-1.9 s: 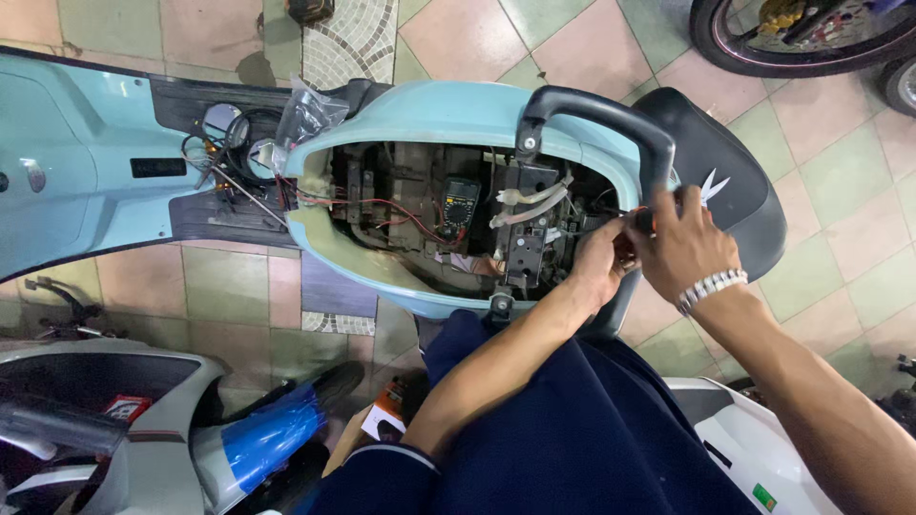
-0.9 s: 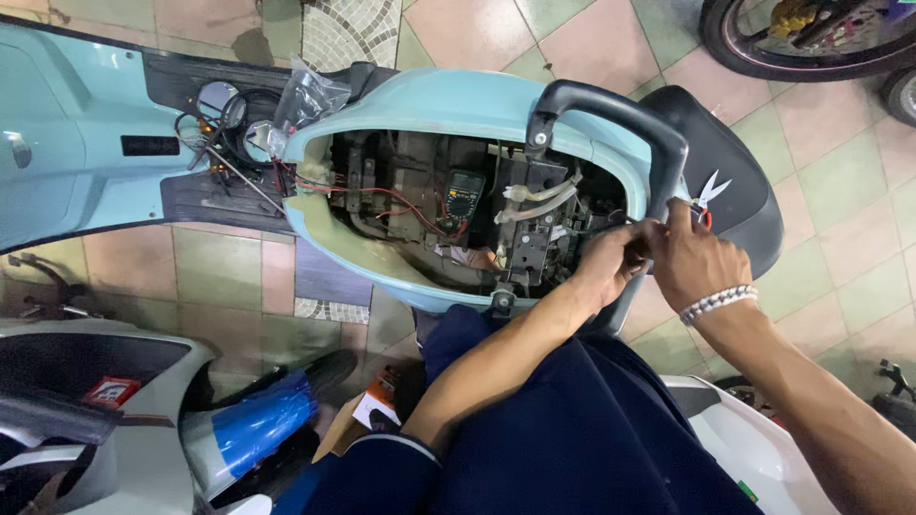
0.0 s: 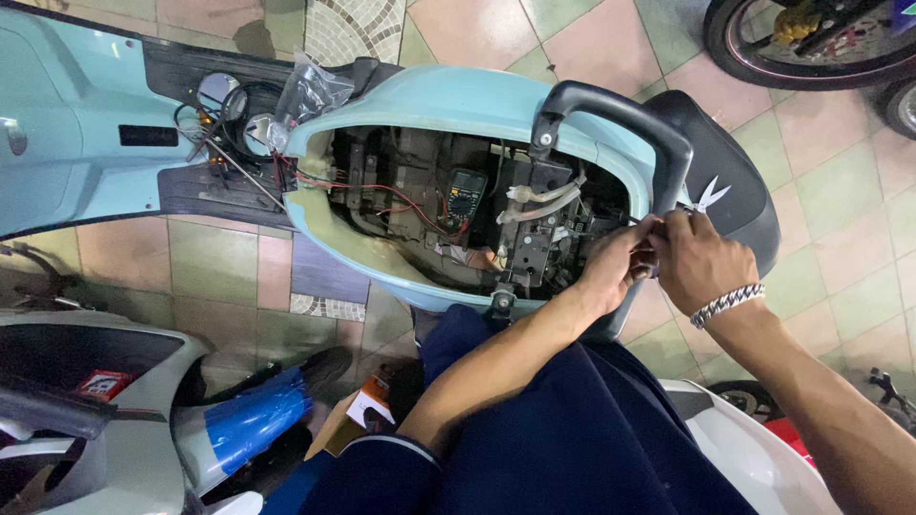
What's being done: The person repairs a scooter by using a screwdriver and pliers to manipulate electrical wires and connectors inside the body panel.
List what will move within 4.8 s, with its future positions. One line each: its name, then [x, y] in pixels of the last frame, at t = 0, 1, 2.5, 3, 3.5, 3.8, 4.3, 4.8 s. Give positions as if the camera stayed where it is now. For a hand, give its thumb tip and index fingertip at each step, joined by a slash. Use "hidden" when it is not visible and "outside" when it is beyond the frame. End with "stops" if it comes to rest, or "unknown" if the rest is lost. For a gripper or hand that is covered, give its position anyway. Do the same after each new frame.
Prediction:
orange and black screwdriver: [655, 225] [661, 222] [653, 233] [654, 228] [650, 216] [645, 212] [639, 213] [649, 217]
left hand: [643, 225]/[653, 238] [612, 242]/[625, 262] [639, 223]/[648, 246] [646, 226]/[655, 244] [631, 231]/[638, 260] [619, 241]/[626, 264] stops
right hand: [652, 239]/[668, 224] [662, 249]/[655, 221] [651, 237]/[675, 236] [656, 232]/[677, 236] [656, 218]/[693, 233] [641, 228]/[664, 210] [643, 232]/[645, 209] [648, 242]/[671, 215]

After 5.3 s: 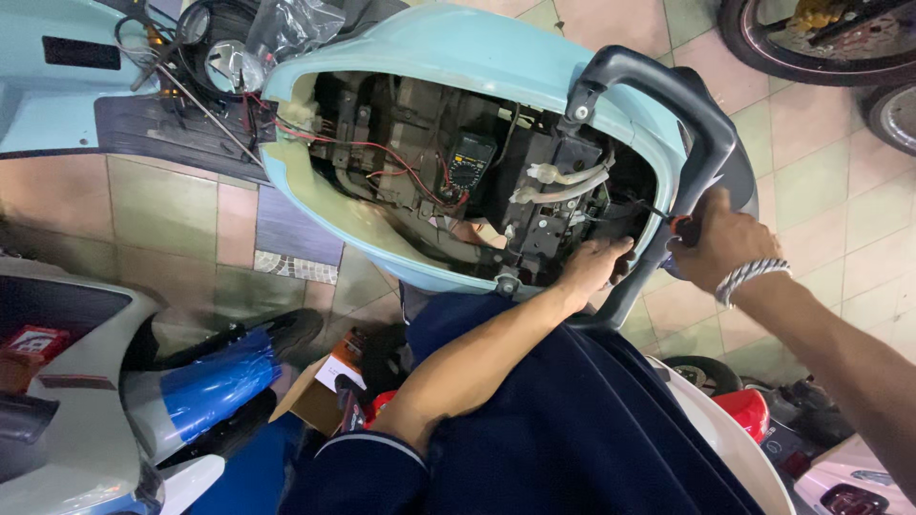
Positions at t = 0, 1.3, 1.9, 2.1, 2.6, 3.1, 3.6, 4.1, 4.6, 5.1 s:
orange and black screwdriver: [673, 220] [670, 211] [662, 208] [663, 211] [662, 209] [669, 208] [745, 279] [634, 305] [281, 236] [297, 154]
left hand: [629, 242]/[630, 261] [622, 244]/[620, 257] [628, 262]/[619, 274] [633, 267]/[622, 276] [624, 261]/[617, 270] [619, 260]/[609, 270] [636, 220]/[644, 193] [601, 293]/[601, 288] [295, 236]/[293, 234] [306, 170]/[299, 172]
right hand: [664, 245]/[714, 215] [666, 226]/[690, 211] [668, 237]/[682, 222] [662, 218]/[687, 225] [656, 234]/[671, 228] [668, 211]/[686, 219] [748, 287]/[748, 282] [633, 330]/[631, 294] [345, 302]/[343, 253] [376, 204]/[389, 193]

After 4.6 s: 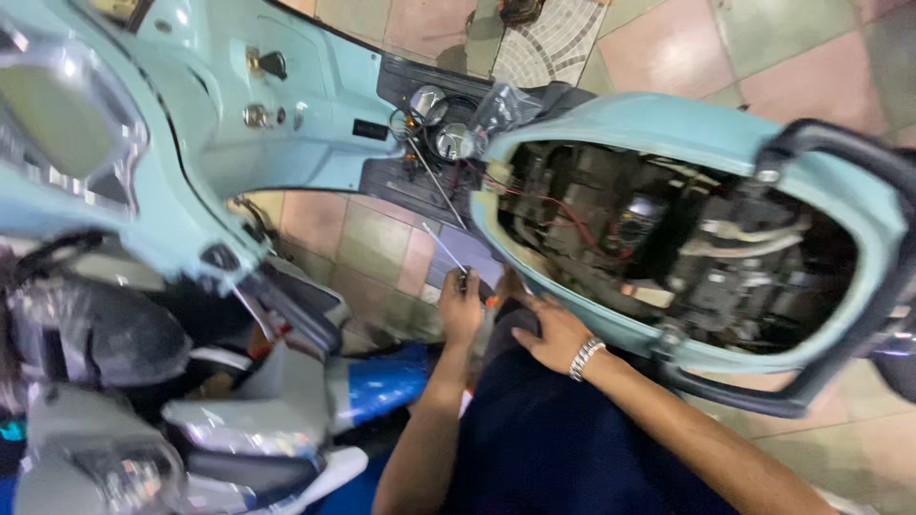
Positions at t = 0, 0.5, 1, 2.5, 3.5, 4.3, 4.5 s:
orange and black screwdriver: [462, 275] [469, 213] hidden hidden hidden hidden hidden
red multimeter probe: [623, 251] [623, 251] hidden [722, 369] [678, 296] [711, 361] [695, 368]
black multimeter probe: hidden hidden hidden [469, 196] [676, 306] [787, 284] [786, 259]
left hand: [474, 275]/[471, 274] [474, 226]/[468, 227] [439, 166]/[456, 171] [465, 176]/[469, 188] [690, 332]/[681, 307] [795, 300]/[801, 284] [803, 273]/[809, 260]
right hand: [514, 332]/[516, 290] [543, 253]/[555, 244] [529, 264]/[539, 254] [722, 401]/[721, 387] [673, 322]/[659, 317] [714, 388]/[713, 374] [708, 400]/[704, 385]

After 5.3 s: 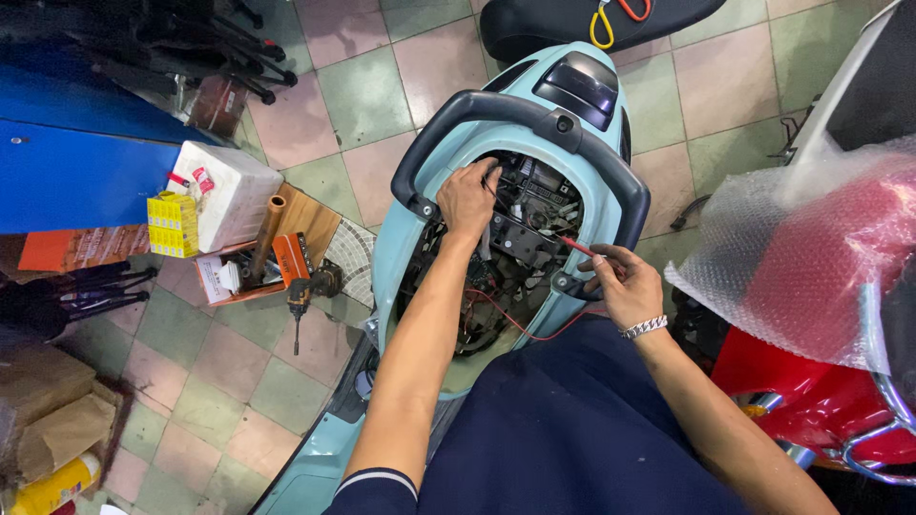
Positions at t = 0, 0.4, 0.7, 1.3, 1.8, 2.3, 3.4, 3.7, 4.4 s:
red multimeter probe: [581, 249] [579, 249] [585, 245] [580, 241] [578, 237] [575, 229] [570, 227] [575, 224] [571, 219]
right hand: [596, 257]/[593, 247] [593, 257]/[590, 248] [596, 253]/[601, 251] [592, 250]/[595, 246] [585, 242]/[600, 244] [579, 236]/[592, 233] [580, 234]/[586, 232] [581, 229]/[588, 230] [571, 223]/[578, 224]

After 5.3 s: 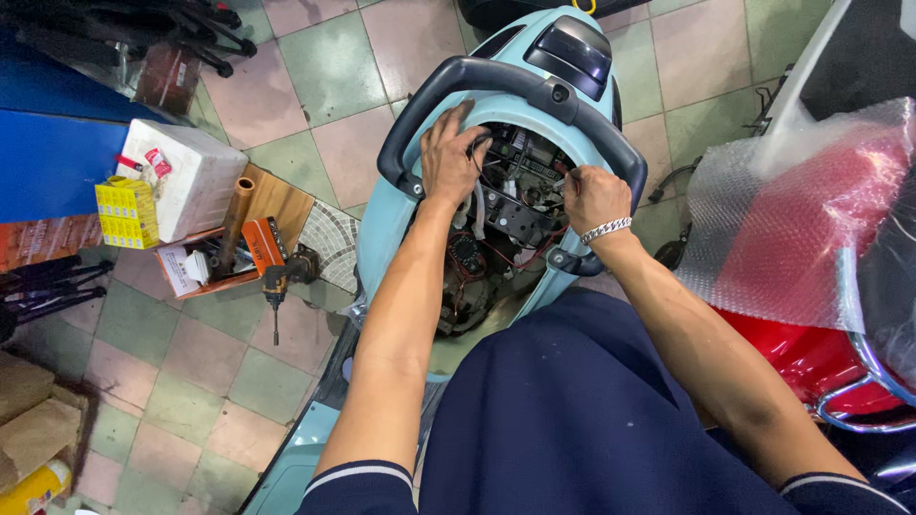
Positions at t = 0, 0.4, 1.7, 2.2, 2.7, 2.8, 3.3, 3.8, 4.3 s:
right hand: [565, 176]/[574, 181] [563, 167]/[567, 166] [560, 168]/[561, 161] [573, 176]/[574, 164] stops

